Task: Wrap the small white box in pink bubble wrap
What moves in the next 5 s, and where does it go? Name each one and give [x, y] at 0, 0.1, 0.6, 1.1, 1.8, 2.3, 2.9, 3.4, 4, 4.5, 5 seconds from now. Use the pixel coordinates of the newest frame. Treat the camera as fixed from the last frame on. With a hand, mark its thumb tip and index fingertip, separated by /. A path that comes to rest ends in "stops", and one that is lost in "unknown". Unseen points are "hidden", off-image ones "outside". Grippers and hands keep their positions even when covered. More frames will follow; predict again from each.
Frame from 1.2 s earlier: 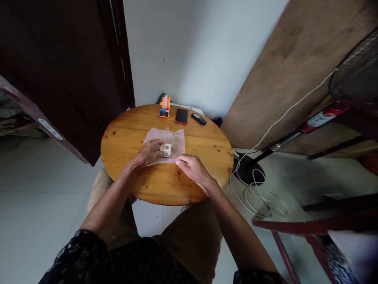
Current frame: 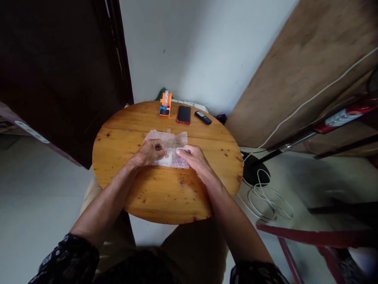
left hand: [167, 152]/[162, 154] [167, 153]/[162, 154] [165, 152]/[164, 151] [142, 147]/[144, 140] [148, 153]/[146, 152] [153, 150]/[150, 151] [162, 157]/[165, 159] [166, 159]/[168, 154] [168, 160]/[170, 155] [167, 161]/[171, 155] [164, 160]/[165, 140]
right hand: [177, 150]/[183, 157] [177, 151]/[185, 157] [164, 162]/[163, 155] [164, 160]/[159, 153] [162, 160]/[159, 155] [164, 161]/[157, 158] [172, 164]/[164, 161] [183, 159]/[187, 153] [180, 153]/[183, 143] [169, 150]/[171, 141] [171, 159]/[165, 145]

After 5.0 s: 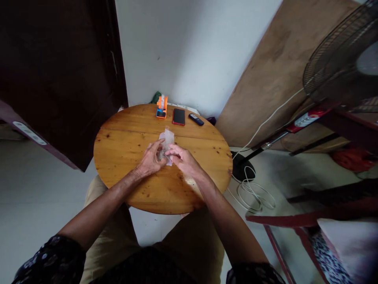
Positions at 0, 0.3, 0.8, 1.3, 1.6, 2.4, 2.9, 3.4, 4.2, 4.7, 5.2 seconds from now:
pink bubble wrap sheet: [167, 147] [167, 147] [166, 146] [166, 146] [166, 146] [167, 156] stops
left hand: [163, 158]/[164, 140] [163, 157]/[165, 142] [166, 154]/[165, 153] [167, 155]/[169, 154] [167, 155]/[169, 154] [164, 157]/[162, 144] [166, 158]/[166, 151] [170, 156]/[167, 148] [169, 152]/[166, 148] [163, 149]/[164, 149] [161, 149]/[162, 151]
right hand: [171, 156]/[165, 144] [167, 159]/[159, 145] [177, 153]/[173, 139] [179, 145]/[178, 137] [165, 142]/[168, 143] [168, 166]/[166, 156] [170, 155]/[167, 153] [169, 149]/[167, 149] [169, 149]/[165, 150] [167, 145]/[164, 147] [168, 148]/[162, 150]

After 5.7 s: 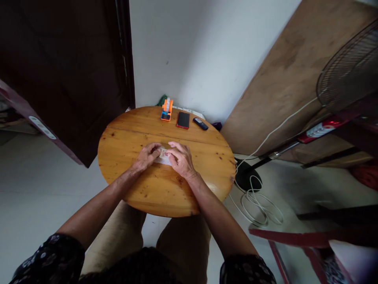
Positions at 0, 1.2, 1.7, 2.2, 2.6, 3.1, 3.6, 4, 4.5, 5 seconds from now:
left hand: [160, 150]/[162, 147] [163, 152]/[164, 152] [159, 150]/[161, 148] [164, 159]/[166, 153] [164, 160]/[166, 154] [164, 160]/[167, 154] [155, 151]/[157, 144] [157, 151]/[158, 145] [159, 152]/[158, 143] [162, 156]/[161, 143]
right hand: [169, 154]/[164, 154] [180, 147]/[176, 148] [180, 145]/[178, 147] [179, 147]/[176, 149] [179, 147]/[176, 149] [180, 146]/[177, 148] [179, 147]/[177, 148] [179, 146]/[177, 148] [177, 149]/[176, 148] [168, 154]/[166, 152]

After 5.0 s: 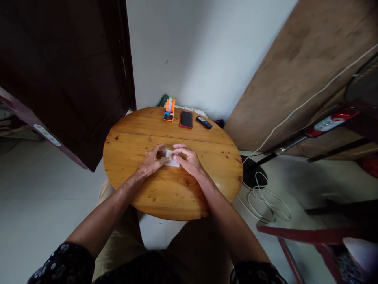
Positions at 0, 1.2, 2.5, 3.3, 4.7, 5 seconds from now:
small white box: [171, 158] hidden [176, 159] [176, 159] hidden [178, 154]
pink bubble wrap sheet: [171, 159] [175, 157] [172, 151] [180, 148] [175, 159] [175, 159]
left hand: [168, 158]/[166, 145] [172, 160]/[173, 145] [171, 151]/[161, 136] [163, 146]/[168, 133] [177, 174]/[175, 152] [180, 177]/[170, 148]
right hand: [174, 156]/[172, 155] [176, 124]/[175, 126] [181, 138]/[184, 143] [204, 145]/[203, 143] [168, 149]/[168, 153] [180, 163]/[178, 152]

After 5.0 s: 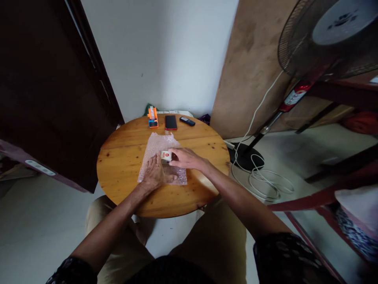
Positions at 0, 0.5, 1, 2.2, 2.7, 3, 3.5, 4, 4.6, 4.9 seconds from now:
small white box: [167, 155] [185, 143] [195, 148] [195, 148] [197, 148] [147, 157] [171, 153] [168, 157] [164, 160] [163, 160]
left hand: [174, 176]/[159, 152] [176, 178]/[168, 157] [176, 178]/[171, 160] [170, 176]/[167, 159] [174, 180]/[170, 163] [175, 175]/[171, 161] [166, 171]/[165, 159] [154, 168]/[155, 161] stops
right hand: [170, 163]/[167, 154] [187, 149]/[187, 140] [155, 161]/[153, 158] [170, 155]/[169, 147] [196, 151]/[198, 146] [150, 158]/[151, 156] [169, 156]/[170, 150] [172, 161]/[170, 151] [168, 166]/[164, 155] [168, 166]/[163, 155]

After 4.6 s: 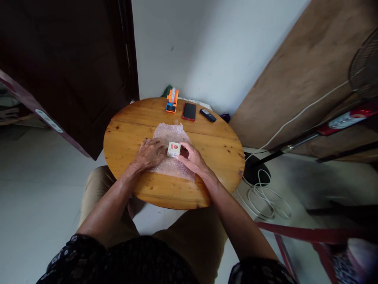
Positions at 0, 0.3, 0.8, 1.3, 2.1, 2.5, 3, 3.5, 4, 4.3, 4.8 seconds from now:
pink bubble wrap sheet: [169, 152] [169, 152] [172, 150] [175, 146] [176, 143] stops
left hand: [163, 153]/[165, 147] [162, 153]/[164, 148] [159, 174]/[166, 156] [168, 151]/[170, 151] [170, 146]/[170, 148] [170, 146]/[170, 147] [170, 145]/[168, 146] [170, 144]/[168, 142] [161, 143]/[160, 138] [156, 144]/[153, 139] [154, 147]/[152, 148]
right hand: [177, 157]/[176, 144] [177, 156]/[175, 143] [178, 157]/[176, 140] [179, 151]/[177, 142] [185, 147]/[186, 143] [182, 149]/[180, 144] [173, 154]/[172, 147] [174, 154]/[171, 146] [169, 155]/[167, 146] stops

